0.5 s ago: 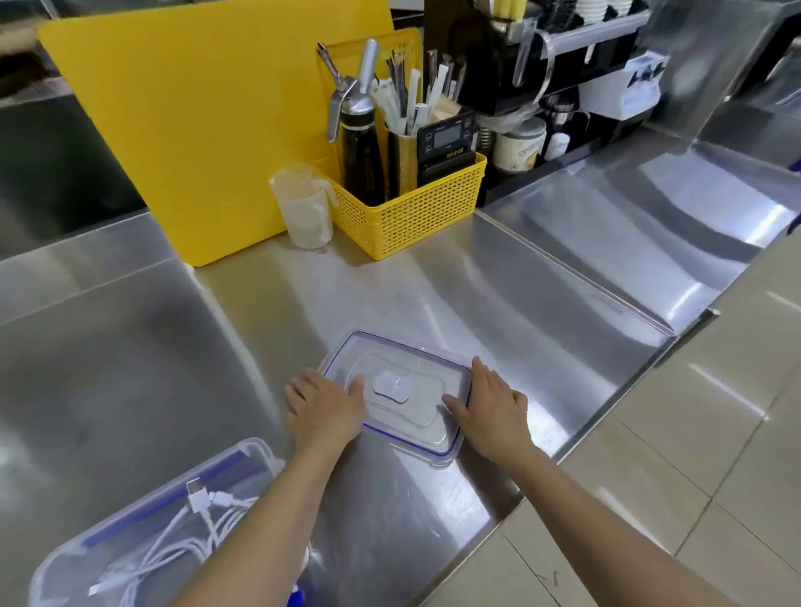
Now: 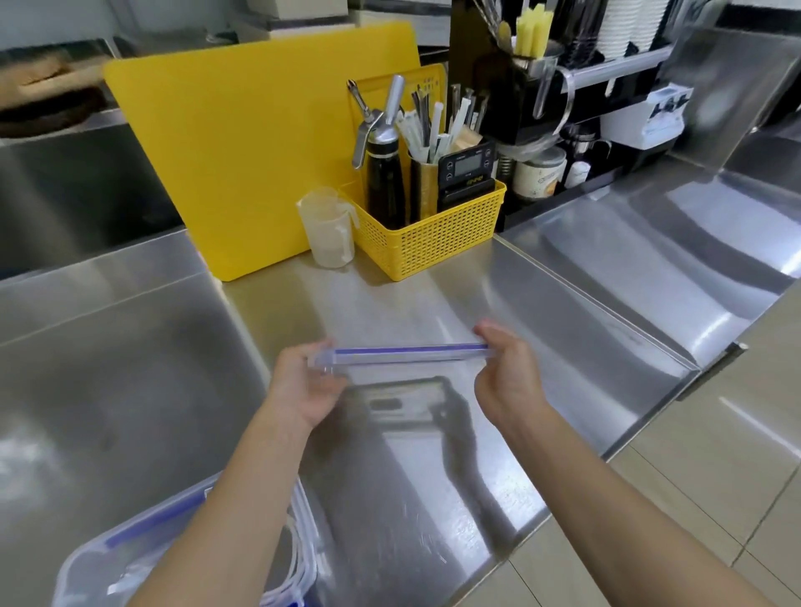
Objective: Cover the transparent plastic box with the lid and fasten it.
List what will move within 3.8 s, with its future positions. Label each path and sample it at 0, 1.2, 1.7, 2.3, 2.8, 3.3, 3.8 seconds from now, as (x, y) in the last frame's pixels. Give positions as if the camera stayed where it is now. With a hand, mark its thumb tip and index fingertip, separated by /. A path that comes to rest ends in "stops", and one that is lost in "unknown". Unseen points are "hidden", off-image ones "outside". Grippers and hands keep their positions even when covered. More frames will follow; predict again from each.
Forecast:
clear plastic lid with blue seal: (400, 355) (183, 565) (201, 560) (191, 559) (189, 552) (190, 539) (187, 542)
left hand: (333, 350)/(345, 344) (77, 552)/(94, 532) (101, 522)/(142, 532) (196, 575)/(187, 533) outside/(234, 570) outside/(238, 549) outside/(238, 560)
right hand: (473, 327)/(469, 323) (261, 490)/(297, 518) (238, 460)/(264, 478) (227, 462)/(233, 454) (212, 457)/(224, 450) (176, 473)/(197, 453) (175, 473)/(196, 457)

